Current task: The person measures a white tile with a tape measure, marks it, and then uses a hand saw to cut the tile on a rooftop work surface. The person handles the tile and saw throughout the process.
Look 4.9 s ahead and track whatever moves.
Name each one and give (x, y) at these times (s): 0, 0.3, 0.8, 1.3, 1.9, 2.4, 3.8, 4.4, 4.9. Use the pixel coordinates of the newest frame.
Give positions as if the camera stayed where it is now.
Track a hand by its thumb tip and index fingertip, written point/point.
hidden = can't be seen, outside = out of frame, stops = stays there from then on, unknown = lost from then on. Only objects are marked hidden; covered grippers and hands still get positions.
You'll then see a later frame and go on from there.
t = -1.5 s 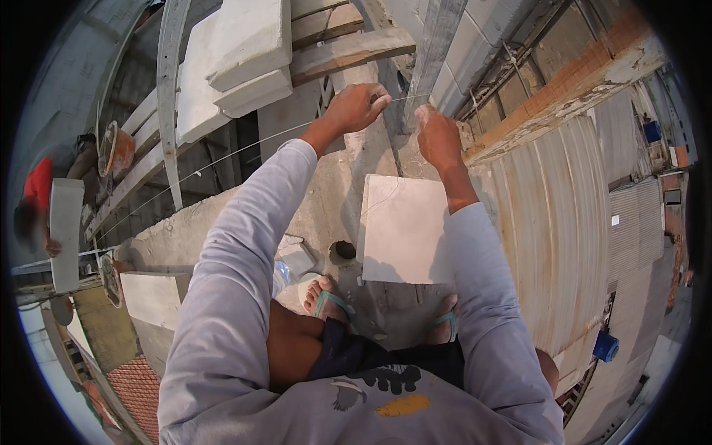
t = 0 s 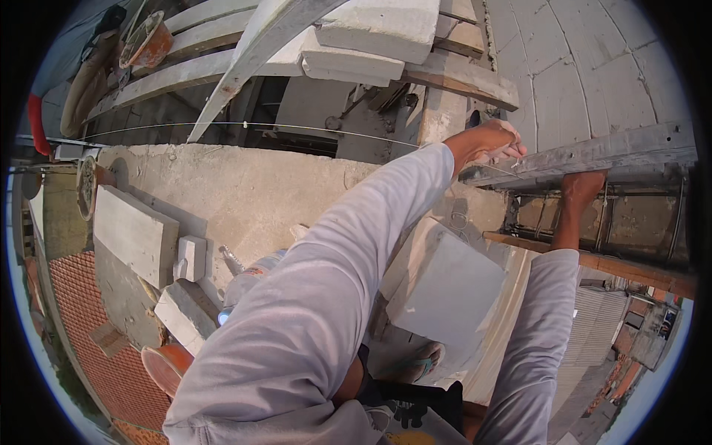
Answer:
white string line: (273, 126) (287, 124) (276, 118) (269, 111) (279, 112) (275, 112) (271, 110) (264, 113) (276, 117)
left hand: (516, 139)/(520, 144) (508, 159)/(515, 161) (512, 170)/(520, 165) (527, 174)/(531, 167) (562, 145)/(561, 150) (540, 155)/(542, 155) (551, 182)/(545, 152) (548, 181)/(541, 154) (544, 174)/(539, 142)
right hand: (580, 152)/(589, 144) (532, 182)/(537, 173) (530, 193)/(524, 181) (567, 180)/(561, 175) (563, 169)/(560, 167) (568, 182)/(564, 178) (562, 167)/(557, 166) (558, 175)/(551, 171) (551, 180)/(552, 170)

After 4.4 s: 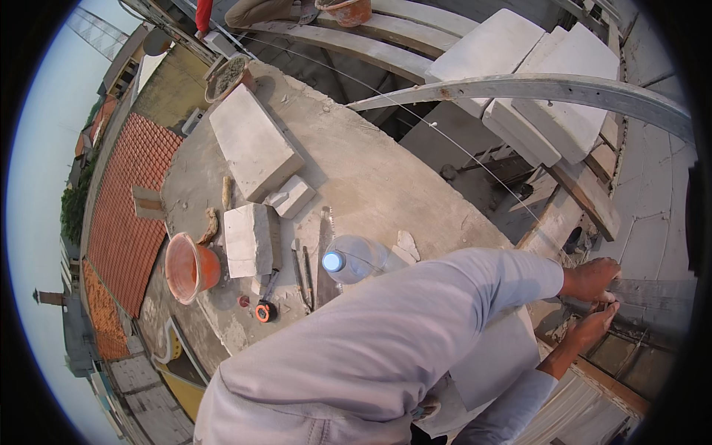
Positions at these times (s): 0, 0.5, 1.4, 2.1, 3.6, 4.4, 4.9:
square white block: (495, 358) (495, 358) (504, 363) (501, 373) (472, 187) (470, 220) (524, 370)
left hand: (609, 303)/(614, 279) (611, 293)/(618, 267) (495, 319)/(500, 282) (479, 349)/(495, 305) (434, 186)/(452, 146) (423, 204)/(446, 160) (531, 295)/(523, 264)
right hand: (618, 302)/(612, 299) (612, 303)/(615, 297) (538, 347)/(531, 344) (531, 363)/(537, 353) (474, 210)/(515, 190) (466, 240)/(513, 217) (552, 340)/(552, 326)

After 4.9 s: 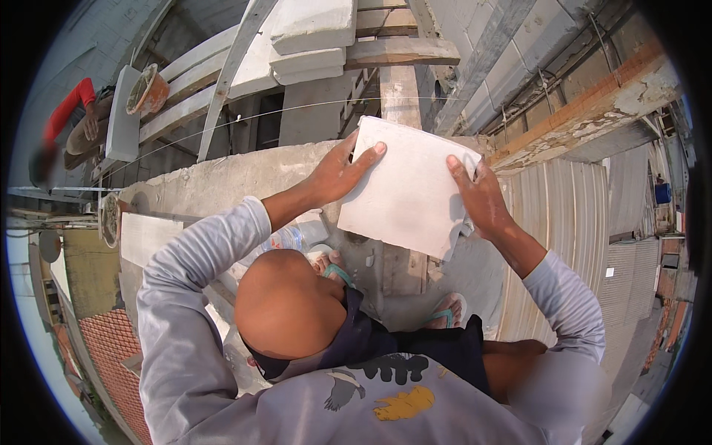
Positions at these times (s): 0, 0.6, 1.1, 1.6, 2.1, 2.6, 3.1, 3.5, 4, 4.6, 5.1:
square white block: (409, 187) (420, 209) (421, 214) (411, 241) (410, 241) (415, 234) (409, 241) (413, 237) (414, 235) (416, 233) (427, 227)
left hand: (383, 146)/(374, 138) (406, 161)/(399, 169) (402, 175)/(395, 182) (382, 202)/(378, 203) (381, 216)/(367, 202) (380, 245)/(367, 229) (309, 291)/(321, 288) (281, 319)/(287, 314) (321, 373)/(325, 370) (251, 324)/(225, 333) (241, 303)/(204, 308)
right hand: (448, 158)/(451, 153) (455, 192)/(465, 187) (465, 187)/(448, 191) (461, 191)/(452, 193) (430, 178)/(425, 162) (455, 196)/(451, 192) (419, 226)/(408, 186) (423, 222)/(406, 192) (418, 216)/(396, 193) (415, 214)/(396, 193) (434, 205)/(423, 184)

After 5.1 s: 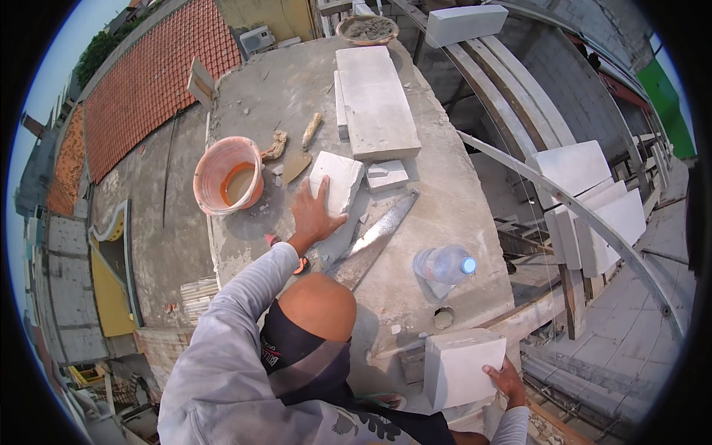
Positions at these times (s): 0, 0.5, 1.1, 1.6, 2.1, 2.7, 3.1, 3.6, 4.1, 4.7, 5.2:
left hand: (343, 219)/(323, 176) (342, 224)/(326, 178) (343, 228)/(331, 180) (344, 230)/(331, 181) (344, 227)/(331, 179) (344, 228)/(331, 180) (344, 227)/(331, 179) (342, 226)/(330, 178) (328, 214)/(313, 168) (312, 213)/(293, 177) (329, 210)/(312, 162)
right hand: (483, 369)/(491, 352) (483, 372)/(503, 359) (452, 384)/(482, 377) (439, 388)/(462, 380) (402, 395)/(424, 384) (404, 403)/(425, 392) (403, 403)/(425, 392) (404, 404)/(426, 393) (386, 390)/(404, 373) (381, 343)/(391, 327) (364, 297)/(375, 286)

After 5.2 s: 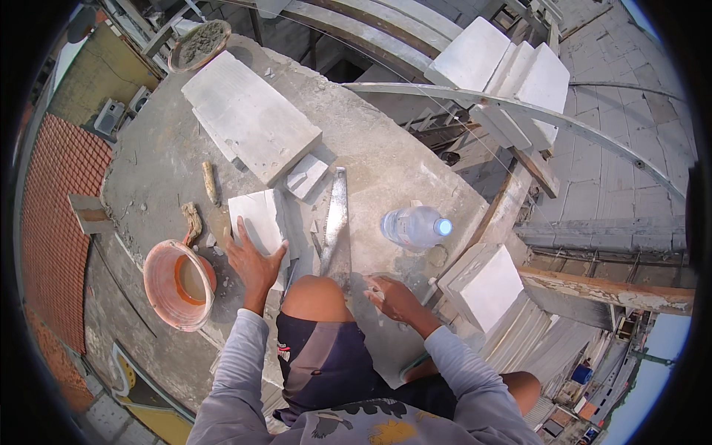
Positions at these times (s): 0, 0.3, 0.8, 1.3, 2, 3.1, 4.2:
long white block: (251, 116) (251, 116) (251, 116) (251, 116) (251, 116) (253, 106) (220, 109)
left hand: (283, 244)/(237, 216) (285, 227)/(245, 199) (286, 229)/(248, 200) (287, 225)/(249, 199) (296, 233)/(250, 198) (297, 242)/(251, 203) (299, 240)/(254, 200)
right hand: (368, 295)/(368, 278) (404, 312)/(406, 294) (461, 320)/(470, 292) (379, 273)/(375, 232) (330, 167)/(333, 162) (300, 114)/(320, 119) (280, 134)/(289, 89)

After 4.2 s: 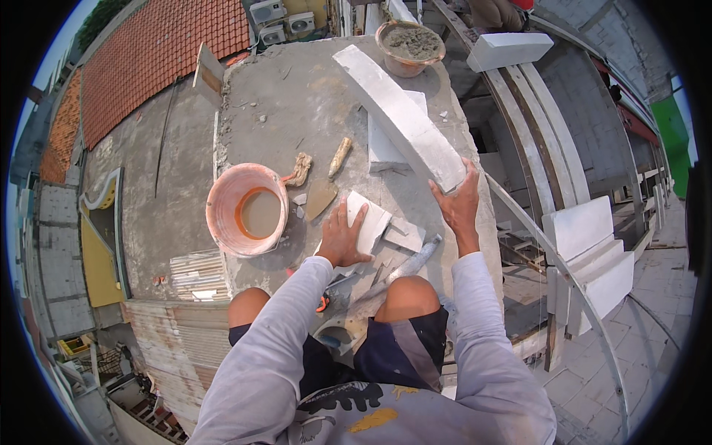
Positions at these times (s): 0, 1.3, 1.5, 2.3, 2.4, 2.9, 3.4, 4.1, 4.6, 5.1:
long white block: (400, 118) (396, 113) (373, 94) (307, 99) (305, 98) (317, 94) (315, 109) stops
broken-edged white block: (365, 224) (365, 224) (365, 224) (365, 224) (365, 224) (365, 224) (365, 224) (364, 226) (400, 192) (423, 209)
small notched white block: (405, 234) (405, 234) (405, 234) (405, 234) (405, 234) (405, 234) (405, 234) (396, 232) (394, 254) (395, 253)
right hand: (431, 182)/(465, 158) (393, 102)/(417, 99) (364, 74)/(380, 80) (288, 97)/(321, 71) (285, 105)/(316, 74) (304, 107)/(321, 78) (412, 131)/(436, 130) (390, 230)/(407, 210) (386, 268)/(394, 237) (384, 269)/(393, 241)

